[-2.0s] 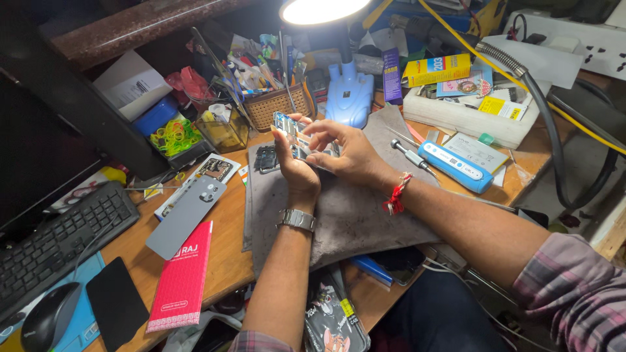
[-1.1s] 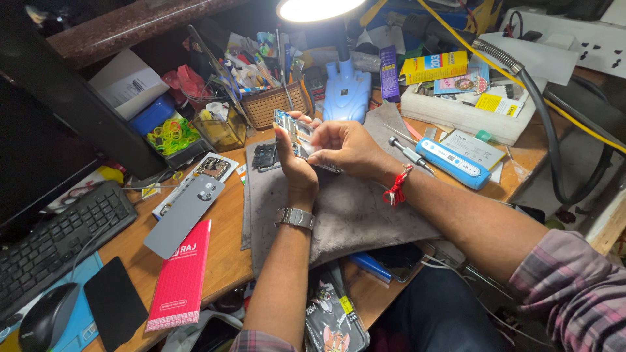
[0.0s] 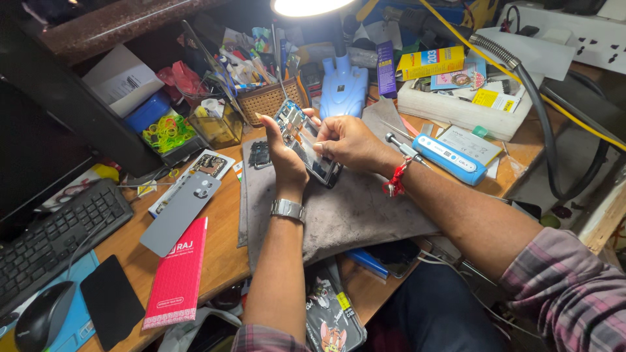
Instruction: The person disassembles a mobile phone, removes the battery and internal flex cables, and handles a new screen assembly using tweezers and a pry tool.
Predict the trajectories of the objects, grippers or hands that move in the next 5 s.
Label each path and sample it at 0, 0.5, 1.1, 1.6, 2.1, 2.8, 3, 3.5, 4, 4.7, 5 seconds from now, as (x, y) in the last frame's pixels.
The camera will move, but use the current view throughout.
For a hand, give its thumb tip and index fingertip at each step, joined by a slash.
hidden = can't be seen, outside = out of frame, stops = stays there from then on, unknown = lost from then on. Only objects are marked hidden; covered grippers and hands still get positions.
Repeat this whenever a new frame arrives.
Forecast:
opened smartphone with exposed internals: (305, 143) (299, 144) (288, 146) (285, 145) (292, 148) (292, 149) (288, 148) (293, 146) (294, 144) stops
left hand: (258, 119)/(306, 113) (248, 120)/(292, 118) (226, 133)/(272, 123) (226, 133)/(272, 123) (234, 123)/(283, 121) (236, 122)/(281, 120) (233, 122)/(282, 121) (239, 119)/(290, 119) (234, 123)/(290, 117) (238, 122)/(286, 112) (242, 121)/(291, 114)
right hand: (315, 147)/(322, 148) (307, 155)/(312, 143) (319, 178)/(319, 167) (314, 173)/(316, 165) (312, 166)/(315, 161) (312, 158)/(310, 153) (305, 172)/(302, 158) (307, 167)/(310, 161) (313, 145)/(316, 143) (311, 149)/(326, 149) (310, 147)/(323, 145)

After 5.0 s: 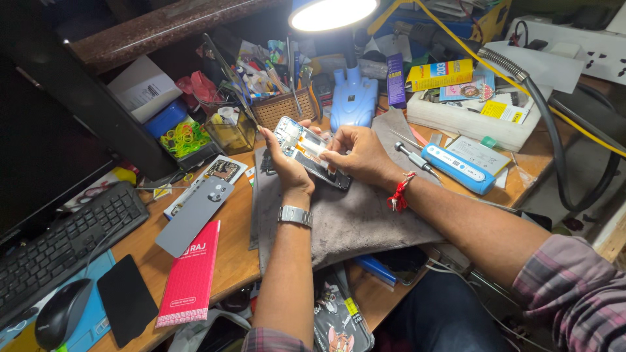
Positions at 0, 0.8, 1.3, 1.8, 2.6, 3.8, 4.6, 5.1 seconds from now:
opened smartphone with exposed internals: (310, 153) (314, 151) (318, 152) (323, 145) stops
left hand: (259, 130)/(304, 124) (272, 131)/(313, 121) (276, 132)/(315, 121) (303, 123)/(327, 116) (309, 129)/(333, 117) (307, 128)/(330, 116) (295, 132)/(317, 123) (306, 129)/(337, 127)
right hand: (322, 156)/(334, 154) (321, 156)/(323, 154) (326, 148)/(320, 131) (334, 143)/(338, 135) (333, 142)/(337, 138) (333, 143)/(329, 140) (323, 145)/(323, 141) (332, 134)/(334, 141)

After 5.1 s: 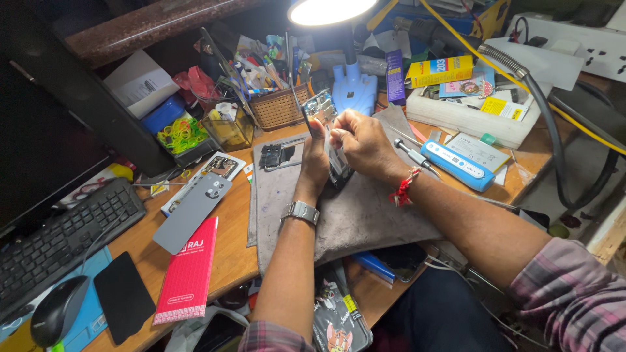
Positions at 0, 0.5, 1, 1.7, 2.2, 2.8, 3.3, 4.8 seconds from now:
opened smartphone with exposed internals: (327, 137) (332, 141) (336, 136) (339, 133) (328, 131) (328, 129) (331, 129) (348, 138)
left hand: (310, 123)/(340, 122) (312, 120)/(347, 122) (321, 126)/(350, 130) (342, 128)/(351, 120) (336, 126)/(345, 123) (334, 125)/(342, 120) (338, 128)/(342, 123) (355, 135)/(364, 130)
right hand: (335, 129)/(337, 135) (335, 129)/(330, 126) (333, 128)/(339, 132) (350, 115)/(355, 119) (353, 142)/(345, 115) (353, 137)/(359, 122) (343, 133)/(340, 127) (360, 128)/(363, 129)

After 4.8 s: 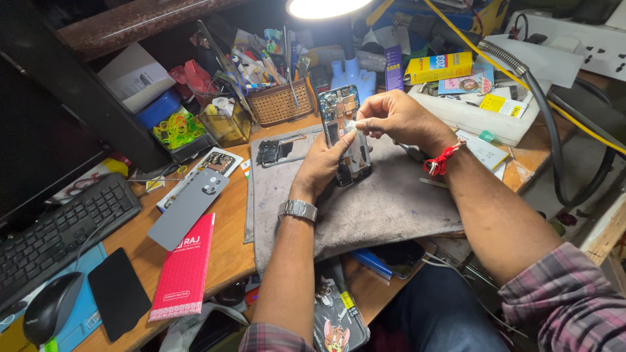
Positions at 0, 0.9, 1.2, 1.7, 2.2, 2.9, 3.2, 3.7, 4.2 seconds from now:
opened smartphone with exposed internals: (345, 135) (341, 136) (341, 136) (333, 129) (328, 125) (327, 125) (329, 128) (323, 123) (323, 129)
left hand: (352, 132)/(361, 127) (348, 129)/(356, 133) (348, 128)/(355, 131) (341, 123)/(345, 125) (334, 120)/(337, 117) (333, 121)/(338, 117) (333, 122)/(336, 118) (325, 123)/(326, 119) (300, 117)/(328, 110)
right hand: (358, 124)/(360, 126) (351, 130)/(355, 130) (350, 142)/(348, 131) (349, 143)/(351, 136) (347, 138)/(354, 137) (343, 122)/(340, 123) (343, 122)/(347, 120) (347, 132)/(349, 122) (345, 136)/(351, 130)

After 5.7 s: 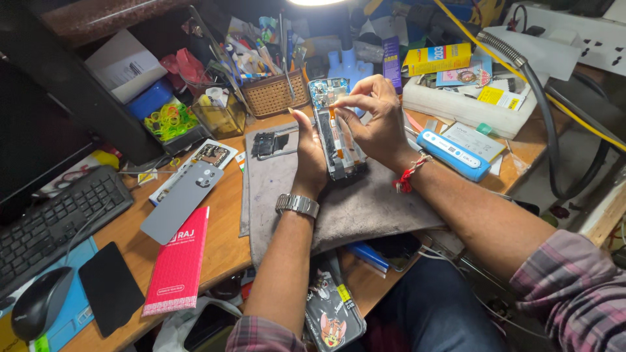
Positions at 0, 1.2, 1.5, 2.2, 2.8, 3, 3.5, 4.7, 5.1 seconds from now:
opened smartphone with exposed internals: (337, 130) (339, 134) (332, 132) (299, 124) (296, 122) (295, 122) (292, 122) (289, 118) (295, 113)
left hand: (292, 114)/(341, 115) (294, 116)/(349, 117) (296, 114)/(341, 114) (258, 118)/(299, 101) (256, 118)/(296, 99) (257, 117)/(297, 99) (256, 117)/(296, 98) (258, 118)/(295, 105) (292, 110)/(285, 96)
right hand: (337, 112)/(338, 105) (342, 114)/(346, 114) (335, 120)/(338, 113) (336, 132)/(335, 111) (341, 124)/(343, 118) (329, 141)/(331, 119) (330, 160)/(333, 156) (315, 168)/(319, 134) (324, 148)/(315, 121)

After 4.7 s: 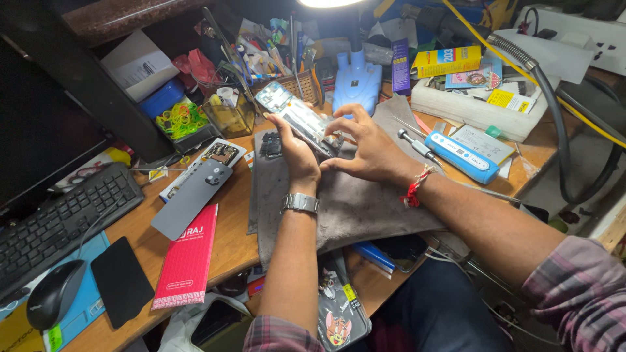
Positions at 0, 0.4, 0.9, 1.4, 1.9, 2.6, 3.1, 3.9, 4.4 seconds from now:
opened smartphone with exposed internals: (298, 119) (305, 114) (321, 104) (314, 109) (303, 112) (301, 114) stops
left hand: (268, 119)/(304, 106) (302, 111)/(295, 97) (337, 125)/(300, 85) (304, 110)/(306, 90) (281, 113)/(303, 94) (284, 116)/(298, 94) (276, 117)/(294, 94) (276, 116)/(293, 95) (273, 116)/(300, 95)
right hand: (323, 169)/(328, 136) (333, 149)/(325, 122) (351, 123)/(335, 113) (335, 155)/(332, 116) (331, 162)/(330, 131) (334, 163)/(328, 134) (332, 163)/(323, 136) (332, 163)/(322, 137) (344, 158)/(329, 124)

